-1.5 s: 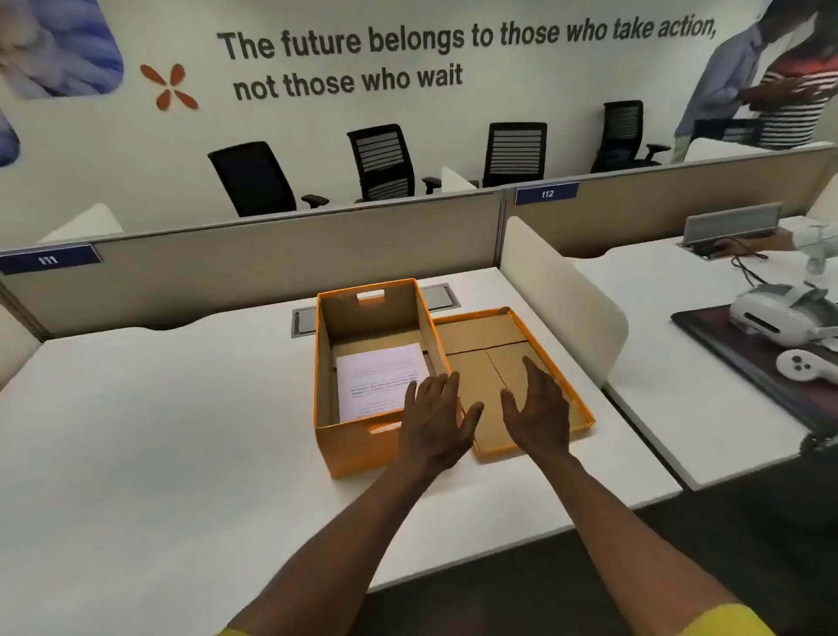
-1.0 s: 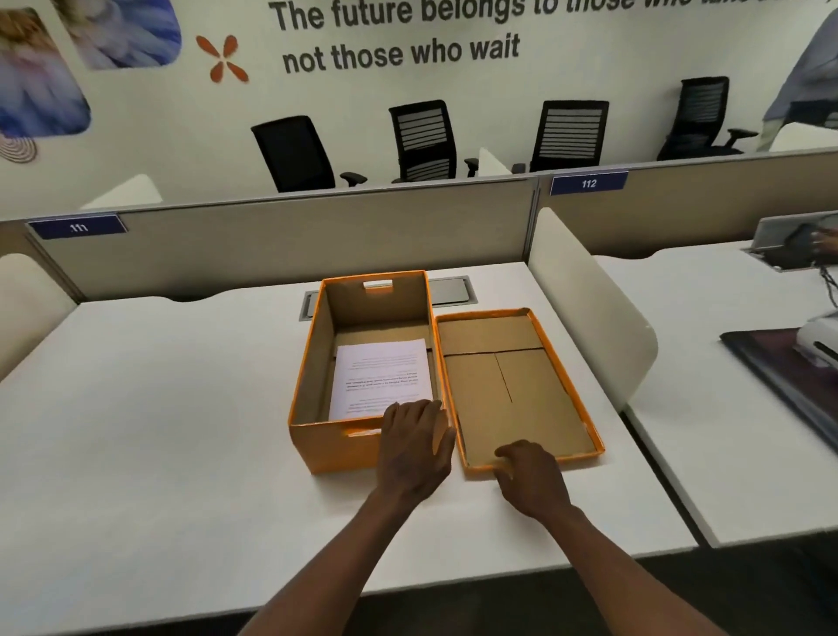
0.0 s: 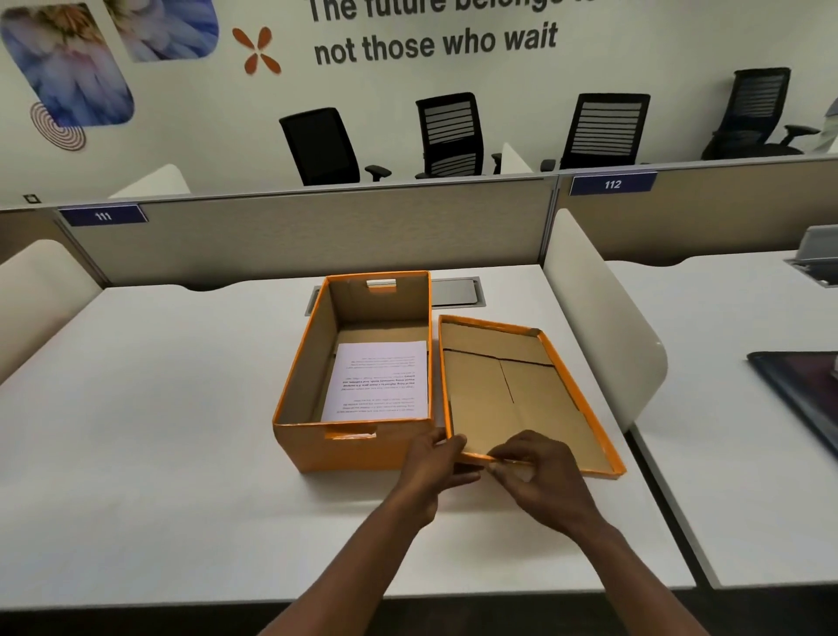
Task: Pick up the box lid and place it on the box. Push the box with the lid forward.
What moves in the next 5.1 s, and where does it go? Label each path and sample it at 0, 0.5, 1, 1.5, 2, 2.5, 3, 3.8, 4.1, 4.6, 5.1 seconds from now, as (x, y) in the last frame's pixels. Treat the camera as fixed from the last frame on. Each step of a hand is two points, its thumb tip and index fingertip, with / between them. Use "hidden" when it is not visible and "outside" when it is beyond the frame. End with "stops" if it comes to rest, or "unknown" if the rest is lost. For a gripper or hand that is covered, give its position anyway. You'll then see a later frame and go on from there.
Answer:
orange box lid: (519, 393) (504, 325) (380, 284) (342, 278) (344, 340) (355, 343) (365, 346) (366, 349) (367, 351) (324, 345) (95, 307)
orange cardboard box: (367, 374) (367, 374) (367, 374) (367, 374) (367, 374) (371, 449) (380, 452) (382, 457) (382, 459) (343, 455) (144, 418)
left hand: (462, 436)/(460, 435) (472, 417)/(456, 381) (349, 344)/(372, 343) (258, 314)/(272, 293) (285, 349)/(287, 339) (309, 358)/(299, 345) (308, 351)/(298, 349) (304, 368)/(301, 359) (306, 380)/(306, 371) (232, 383)/(241, 367) outside
right hand: (489, 463)/(490, 448) (449, 331)/(462, 333) (414, 280)/(411, 261) (440, 261)/(448, 244) (412, 356)/(418, 344) (418, 364)/(420, 351) (428, 364)/(435, 358) (428, 362)/(441, 349) (431, 373)/(439, 363) (394, 368)/(397, 361) (179, 328)/(192, 321)

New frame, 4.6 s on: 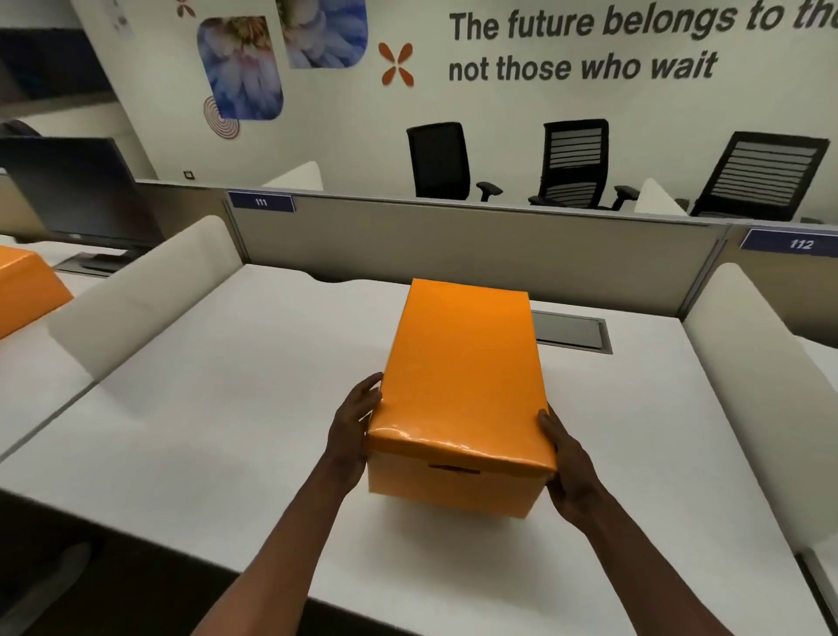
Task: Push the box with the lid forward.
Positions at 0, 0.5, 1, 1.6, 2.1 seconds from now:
orange box lid: (465, 368) (266, 289) (198, 280) (190, 290) (182, 290)
orange cardboard box: (453, 483) (239, 388) (162, 356) (161, 362) (150, 362)
left hand: (375, 388)/(381, 372) (168, 324)/(180, 333) (115, 305)/(127, 305) (118, 327)/(126, 321) (106, 319)/(115, 316)
right hand: (536, 410)/(532, 401) (332, 323)/(339, 317) (229, 302)/(252, 302) (219, 311)/(246, 311) (208, 310)/(237, 313)

